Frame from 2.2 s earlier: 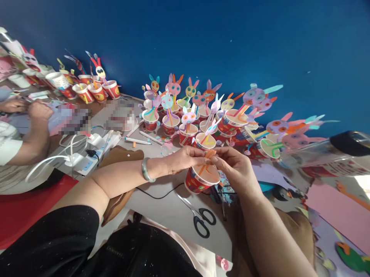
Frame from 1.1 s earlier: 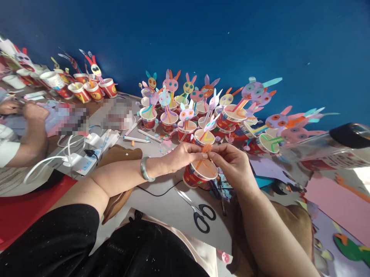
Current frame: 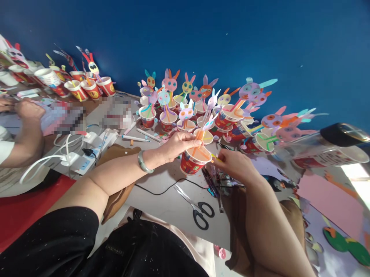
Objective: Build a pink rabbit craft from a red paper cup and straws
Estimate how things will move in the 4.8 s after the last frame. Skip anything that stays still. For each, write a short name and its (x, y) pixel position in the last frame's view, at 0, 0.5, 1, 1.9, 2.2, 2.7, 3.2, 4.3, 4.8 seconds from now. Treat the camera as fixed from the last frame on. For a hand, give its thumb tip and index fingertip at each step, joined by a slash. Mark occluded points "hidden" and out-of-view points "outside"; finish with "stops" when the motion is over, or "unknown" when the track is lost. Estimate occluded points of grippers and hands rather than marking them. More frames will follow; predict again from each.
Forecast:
yellow glue stick: (218, 161) (219, 157) (216, 162) (219, 162) (220, 155) (222, 153) (219, 156) (221, 157) (217, 164)
right hand: (212, 159)/(219, 163) (212, 152)/(217, 160) (205, 155)/(199, 162) (213, 158)/(216, 165) (214, 152)/(219, 158) (215, 148)/(221, 155) (213, 152)/(216, 158) (214, 154)/(217, 160) (209, 160)/(213, 166)

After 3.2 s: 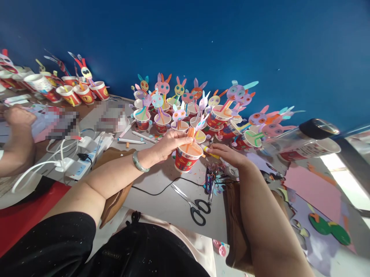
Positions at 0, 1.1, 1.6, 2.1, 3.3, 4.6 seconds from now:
yellow glue stick: (212, 153) (213, 154) (210, 161) (211, 159) (221, 149) hidden
right hand: (207, 150)/(210, 156) (208, 152)/(210, 158) (203, 158)/(207, 164) (204, 156)/(205, 161) (215, 144)/(221, 152) unknown

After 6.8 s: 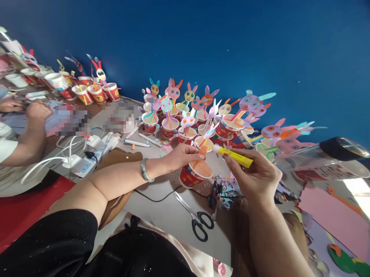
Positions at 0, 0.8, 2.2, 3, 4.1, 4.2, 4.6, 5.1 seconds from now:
red paper cup with orange straws: (195, 173) (193, 174) (197, 179) (198, 163) (196, 184) (197, 185) (194, 187) (192, 177)
yellow glue stick: (234, 156) (213, 168) (229, 150) (225, 150) (226, 154) (224, 154) (222, 155) (237, 168)
left hand: (209, 158)/(205, 159) (203, 164)/(202, 168) (213, 162)/(209, 164) (206, 145)/(206, 148) (212, 174)/(211, 175) (212, 175)/(211, 175) (212, 176)/(210, 178) (209, 164)/(206, 164)
right hand: (225, 155)/(230, 149) (209, 163)/(209, 163) (215, 156)/(223, 144) (203, 169)/(221, 144) (210, 167)/(220, 147) (209, 169)/(217, 148) (208, 171)/(215, 149) (221, 164)/(228, 153)

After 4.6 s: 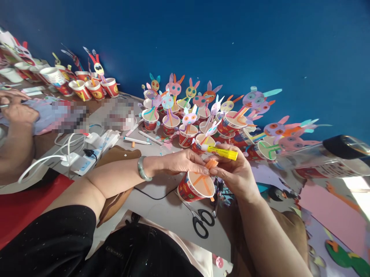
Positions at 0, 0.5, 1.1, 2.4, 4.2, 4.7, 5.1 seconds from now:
red paper cup with orange straws: (195, 186) (193, 175) (193, 177) (191, 168) (191, 174) (194, 173) (195, 172)
yellow glue stick: (224, 153) (240, 166) (228, 165) hidden hidden hidden hidden
black hot glue gun: (276, 193) (276, 193) (276, 193) (276, 193) hidden (276, 182) (247, 179)
left hand: (214, 175)/(212, 176) (212, 163)/(208, 163) (209, 163)/(200, 169) (205, 153)/(205, 156) (210, 164)/(207, 162) (210, 161)/(206, 162) (207, 157)/(206, 160)
right hand: (210, 169)/(217, 147) (224, 163)/(231, 151) (218, 163)/(220, 155) (209, 169)/(206, 172) unknown

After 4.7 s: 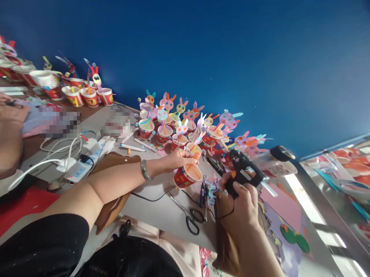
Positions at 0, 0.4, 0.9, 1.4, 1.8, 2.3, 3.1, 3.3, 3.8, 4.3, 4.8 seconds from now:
black hot glue gun: (245, 171) (228, 171) (212, 172) (212, 173) (211, 172) (209, 173) (210, 172) (207, 172) stops
left hand: (200, 164)/(196, 165) (197, 161)/(196, 164) (197, 162)/(192, 168) (198, 163)/(190, 168) (198, 163)/(191, 168) (200, 162)/(188, 167) stops

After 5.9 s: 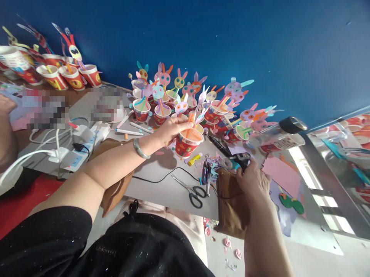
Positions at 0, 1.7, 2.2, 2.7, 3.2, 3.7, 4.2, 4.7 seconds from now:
red paper cup with orange straws: (188, 143) (189, 137) (190, 138) (189, 138) (189, 139) (190, 154) (191, 160) (191, 161)
pink paper rabbit head with green eyes: hidden (165, 148) (168, 149) (171, 149) (174, 151) (218, 129) (209, 133) (206, 134)
left hand: (195, 124)/(194, 127) (195, 111)/(197, 116) (196, 115)/(195, 117) (197, 114)/(195, 118) (197, 115)/(196, 119) (205, 137)/(201, 139) (204, 146)/(200, 150) (206, 148)/(199, 150)

